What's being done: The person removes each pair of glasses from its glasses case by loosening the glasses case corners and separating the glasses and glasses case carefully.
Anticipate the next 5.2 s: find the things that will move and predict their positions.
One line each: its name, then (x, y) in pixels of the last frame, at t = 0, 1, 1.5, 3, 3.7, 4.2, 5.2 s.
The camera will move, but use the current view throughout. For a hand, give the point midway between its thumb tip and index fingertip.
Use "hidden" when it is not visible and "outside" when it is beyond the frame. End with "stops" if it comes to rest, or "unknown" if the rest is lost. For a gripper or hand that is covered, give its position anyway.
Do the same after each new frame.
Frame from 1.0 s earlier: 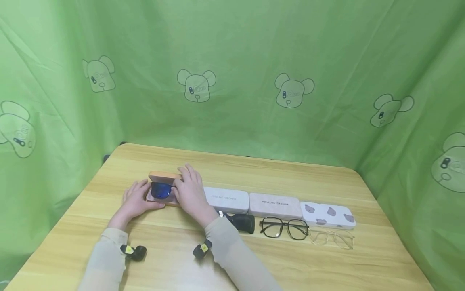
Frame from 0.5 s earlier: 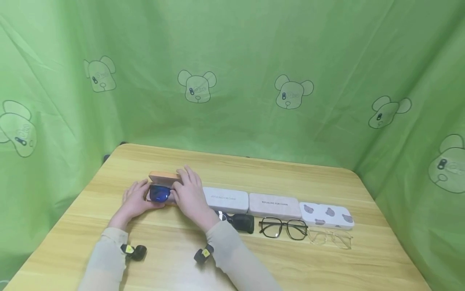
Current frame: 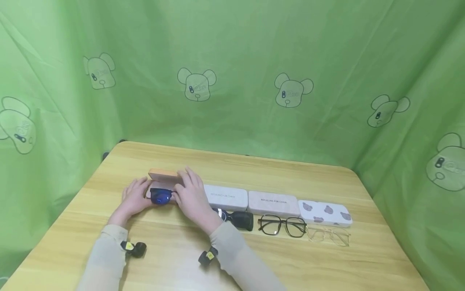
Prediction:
blue-lens sunglasses: (172, 197) (176, 208) (177, 211) stops
right hand: (186, 192) (189, 203) (190, 206) (192, 208) (190, 201) (191, 193) (188, 175)

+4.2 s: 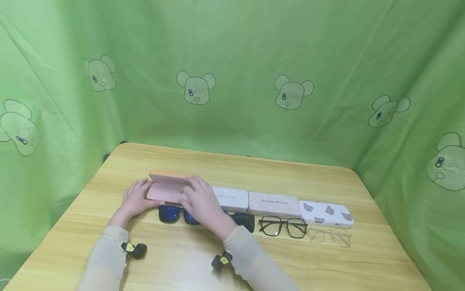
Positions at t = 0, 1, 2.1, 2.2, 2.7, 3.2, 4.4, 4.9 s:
right hand: (192, 194) (190, 176) (188, 168) (189, 168) (189, 170) (189, 173) (187, 183) (186, 188)

